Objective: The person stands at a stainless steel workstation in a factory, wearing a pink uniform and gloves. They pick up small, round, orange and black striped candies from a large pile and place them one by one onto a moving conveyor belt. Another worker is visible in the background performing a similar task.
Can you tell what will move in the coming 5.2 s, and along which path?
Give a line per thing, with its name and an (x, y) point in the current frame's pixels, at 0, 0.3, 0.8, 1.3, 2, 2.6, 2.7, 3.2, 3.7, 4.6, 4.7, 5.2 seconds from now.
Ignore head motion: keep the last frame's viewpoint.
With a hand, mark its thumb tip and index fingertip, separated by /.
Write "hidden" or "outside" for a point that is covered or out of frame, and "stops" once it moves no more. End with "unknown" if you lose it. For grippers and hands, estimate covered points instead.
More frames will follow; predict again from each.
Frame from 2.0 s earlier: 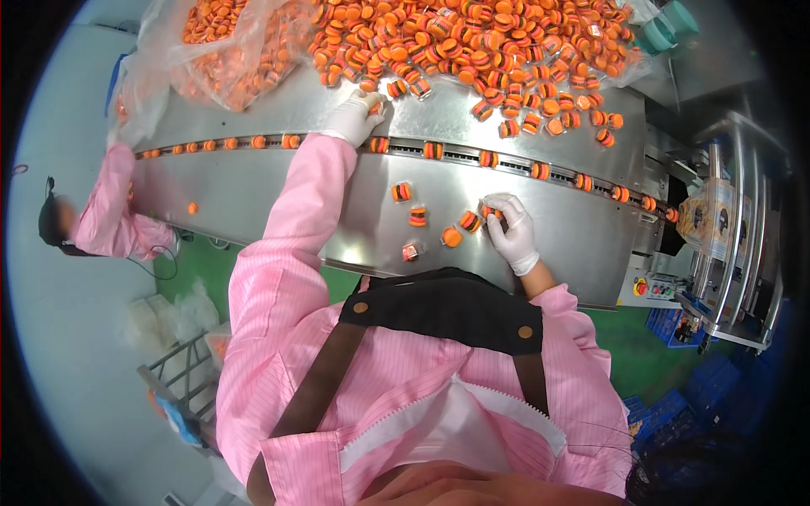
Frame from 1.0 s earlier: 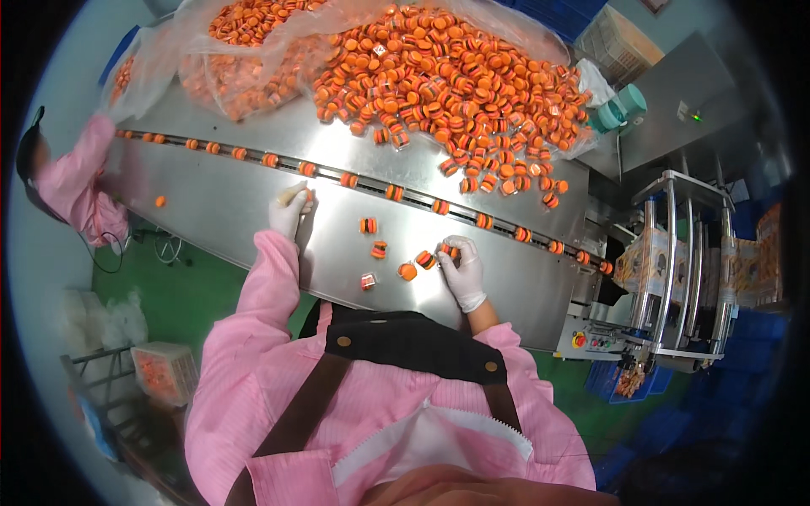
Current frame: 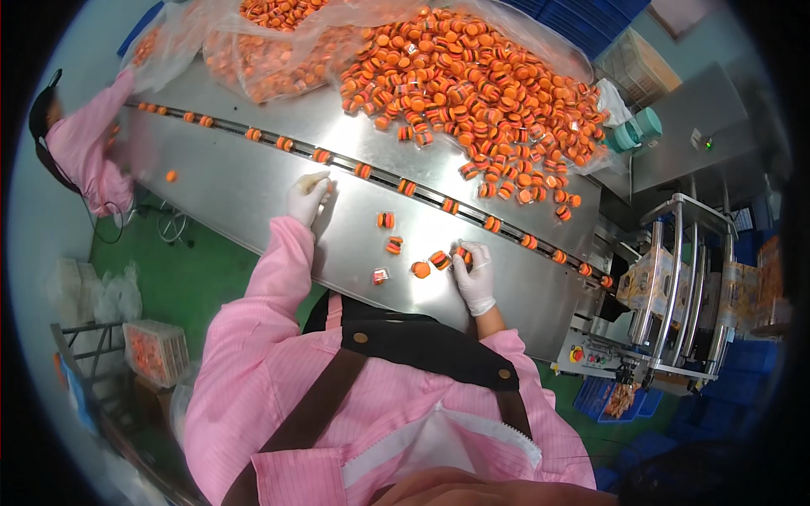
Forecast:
orange striped burger candy: (328, 186) (328, 188) (284, 143) (403, 186) stops
orange striped burger candy: (386, 220) (386, 220) (386, 220) (386, 220) (378, 210) (290, 144) (301, 149) (437, 195) stops
orange striped burger candy: (394, 245) (394, 245) (394, 245) (394, 245) (394, 245) (394, 245) (394, 245) (395, 256) (299, 150) (355, 162) stops
orange striped burger candy: (380, 276) (380, 276) (380, 276) (380, 276) (380, 276) (380, 276) (380, 276) (380, 276) (380, 276) (380, 276) (379, 278) (312, 239)
left hand: (326, 182)/(329, 176) (326, 183)/(328, 177) (285, 132)/(285, 129) (377, 196)/(357, 197) (378, 210)/(382, 199) (288, 132)/(288, 129) (297, 139)/(294, 136) (399, 263)/(392, 243) (296, 146)/(293, 144) (346, 213)/(337, 197) (377, 289)/(373, 257) (313, 243)/(310, 231)

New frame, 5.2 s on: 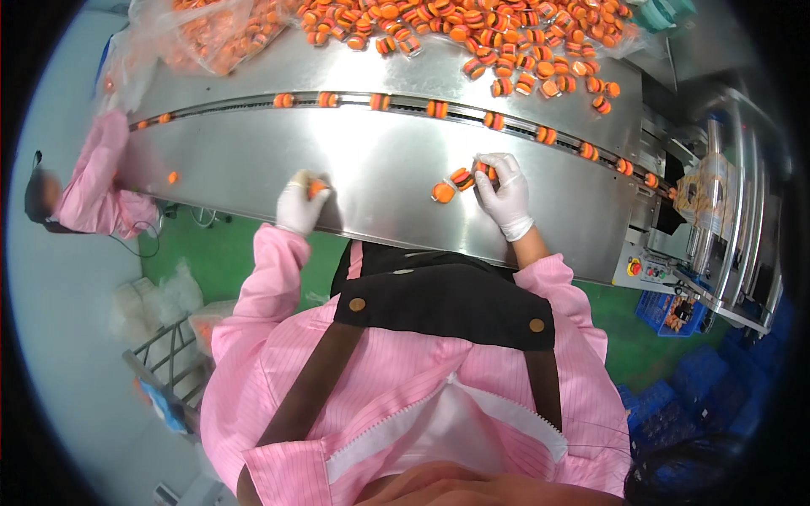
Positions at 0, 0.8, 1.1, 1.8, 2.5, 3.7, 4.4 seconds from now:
orange striped burger candy: (485, 171) (487, 172) (490, 168) (452, 121) (473, 121) hidden hidden
orange striped burger candy: (316, 188) (270, 205) stops
orange striped burger candy: (443, 192) (446, 190) (440, 196) (367, 104) (367, 104) hidden hidden
orange striped burger candy: hidden hidden hidden hidden (327, 93) (426, 114) (426, 114)
orange striped burger candy: hidden hidden hidden (504, 87) (498, 94) (484, 124) (484, 124)
orange striped burger candy: hidden hidden hidden hidden hidden (349, 61) (333, 107)
orange striped burger candy: hidden hidden hidden hidden (476, 74) (460, 88) (423, 112)
left hand: (323, 191)/(316, 179) (452, 202)/(443, 175) (446, 201)/(434, 184) (375, 68)/(365, 51) (330, 93)/(331, 88) (355, 68)/(350, 57) (290, 98)/(297, 82)
right hand: (479, 172)/(479, 159) (481, 171)/(480, 159) (483, 171)/(484, 158) (448, 130)/(456, 121) (496, 102)/(501, 88) (461, 90)/(464, 78) (420, 114)/(426, 104)

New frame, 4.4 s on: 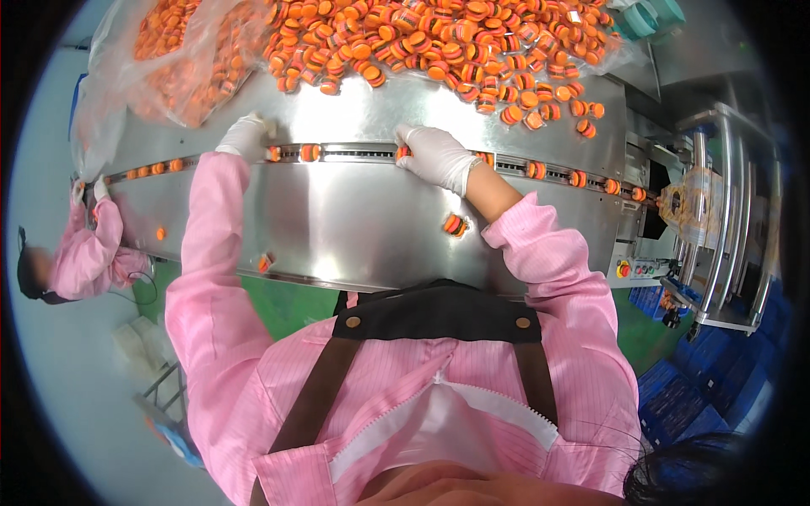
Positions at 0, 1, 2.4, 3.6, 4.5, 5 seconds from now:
orange striped burger candy: (404, 154) (473, 160) (473, 160) hidden hidden hidden
orange striped burger candy: hidden (299, 105) (315, 182) stops
orange striped burger candy: hidden (512, 119) (407, 200) (564, 259) stops
left hand: (265, 148)/(270, 130) (309, 109)/(312, 98) (306, 185)/(310, 173) stops
right hand: (402, 158)/(407, 147) (500, 121)/(510, 110) (428, 151)/(437, 140) (426, 132)/(429, 123) (459, 106)/(461, 85) (457, 88)/(465, 76)

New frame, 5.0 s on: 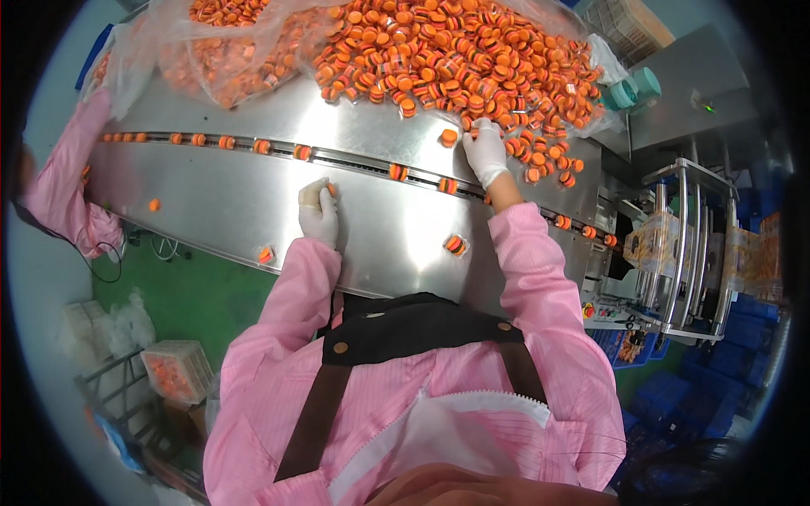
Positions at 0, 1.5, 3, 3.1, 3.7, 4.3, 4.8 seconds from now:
orange striped burger candy: (448, 138) (390, 143) hidden hidden hidden hidden hidden
orange striped burger candy: hidden hidden (403, 139) (405, 175) (401, 228) stops
right hand: (468, 134)/(476, 125) (381, 149)/(381, 142) (400, 149)/(405, 133) (401, 183)/(400, 173) (466, 145)/(468, 137) (503, 89)/(506, 99) (505, 76)/(501, 88)

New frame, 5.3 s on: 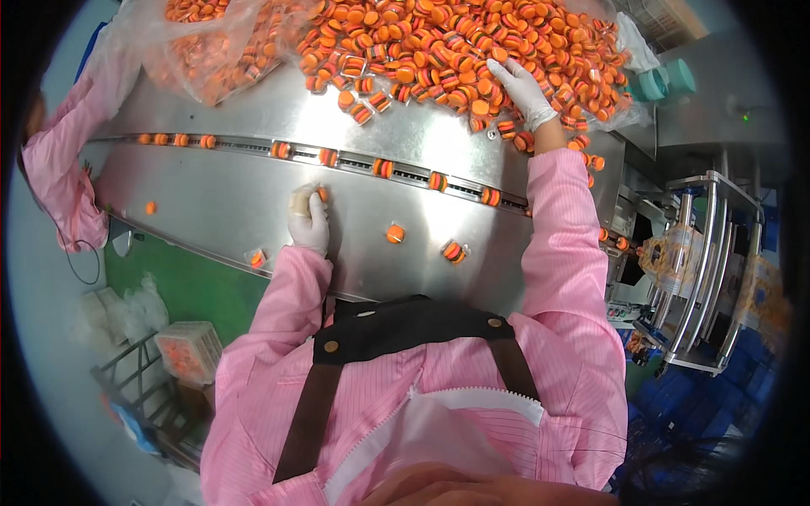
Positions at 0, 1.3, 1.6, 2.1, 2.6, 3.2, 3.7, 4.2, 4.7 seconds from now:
orange striped burger candy: (321, 194) (330, 217) (327, 221) (321, 217) (290, 214) (439, 221) (557, 230) stops
orange striped burger candy: hidden (519, 199) (559, 205) (471, 184) (481, 189) stops
orange striped burger candy: hidden hidden hidden hidden (492, 163) (481, 231) (476, 241) stops
orange striped burger candy: hidden hidden hidden hidden hidden hidden (300, 130) (328, 145) (357, 161)
left hand: (314, 194)/(321, 186) (311, 190)/(316, 180) (312, 191)/(316, 180) (313, 189)/(316, 179) (290, 175)/(291, 165) (297, 127)/(277, 115) (310, 132)/(290, 133) (361, 121)/(350, 106) (327, 131)/(314, 130)
right hand: (489, 61)/(492, 62) (522, 199)/(534, 208) (552, 201)/(566, 207) (470, 188)/(482, 182) (493, 173)/(492, 156) (475, 238)/(487, 228) (469, 248)/(482, 237) stops

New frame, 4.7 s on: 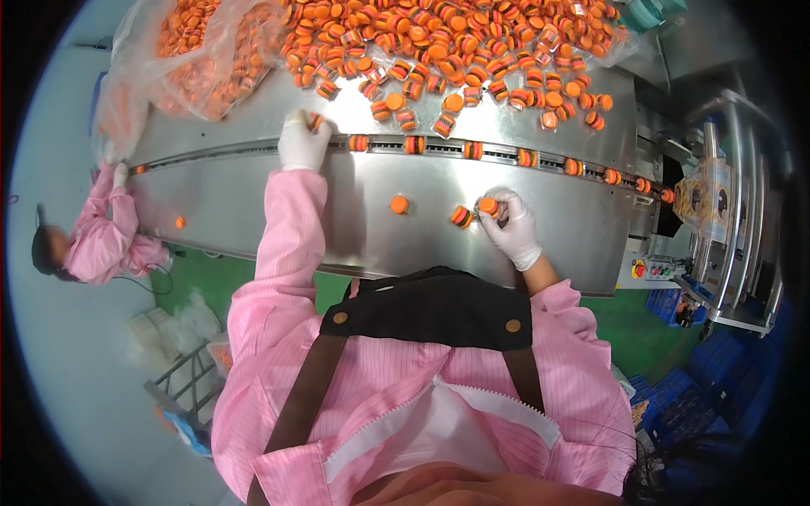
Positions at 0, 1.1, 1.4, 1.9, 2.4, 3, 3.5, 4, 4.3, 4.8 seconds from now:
orange striped burger candy: (487, 205) (444, 147) (445, 147) hidden hidden hidden hidden hidden hidden hidden
orange striped burger candy: (315, 123) (360, 142) (360, 142) (360, 142) hidden hidden hidden hidden hidden hidden
orange striped burger candy: hidden (329, 115) (327, 141) (381, 136) (392, 145) (445, 148) (445, 148) hidden hidden hidden
orange striped burger candy: (443, 125) (443, 125) (441, 126) (459, 135) (477, 144) (499, 156) hidden hidden hidden hidden
orange striped burger candy: (405, 120) (405, 120) (405, 120) (405, 120) (405, 120) (396, 129) (388, 136) (435, 147) (435, 147) hidden
orange striped burger candy: hidden hidden hidden hidden (476, 97) (481, 103) (485, 109) (512, 152) stops
orange striped burger candy: hidden hidden hidden hidden (450, 98) (450, 98) (450, 98) (450, 98) (451, 113) (409, 143)
orange striped burger candy: hidden hidden hidden hidden hidden hidden hidden (521, 100) (510, 115) (491, 142)
left hand: (324, 121)/(311, 123) (340, 117)/(325, 107) (325, 149)/(324, 138) (380, 142)/(380, 132) (391, 138)/(377, 127) (422, 129)/(417, 106) (377, 137)/(384, 128) (443, 113)/(421, 97) (454, 117)/(440, 104) (417, 152)/(394, 138)
right hand: (482, 213)/(491, 198) (444, 153)/(449, 142) (448, 132)/(447, 124) (457, 123)/(454, 117) (473, 148)/(475, 140) (469, 109)/(469, 93) (482, 117)/(483, 103) (516, 140)/(527, 132) (511, 94)/(524, 92) (493, 150)/(496, 143)

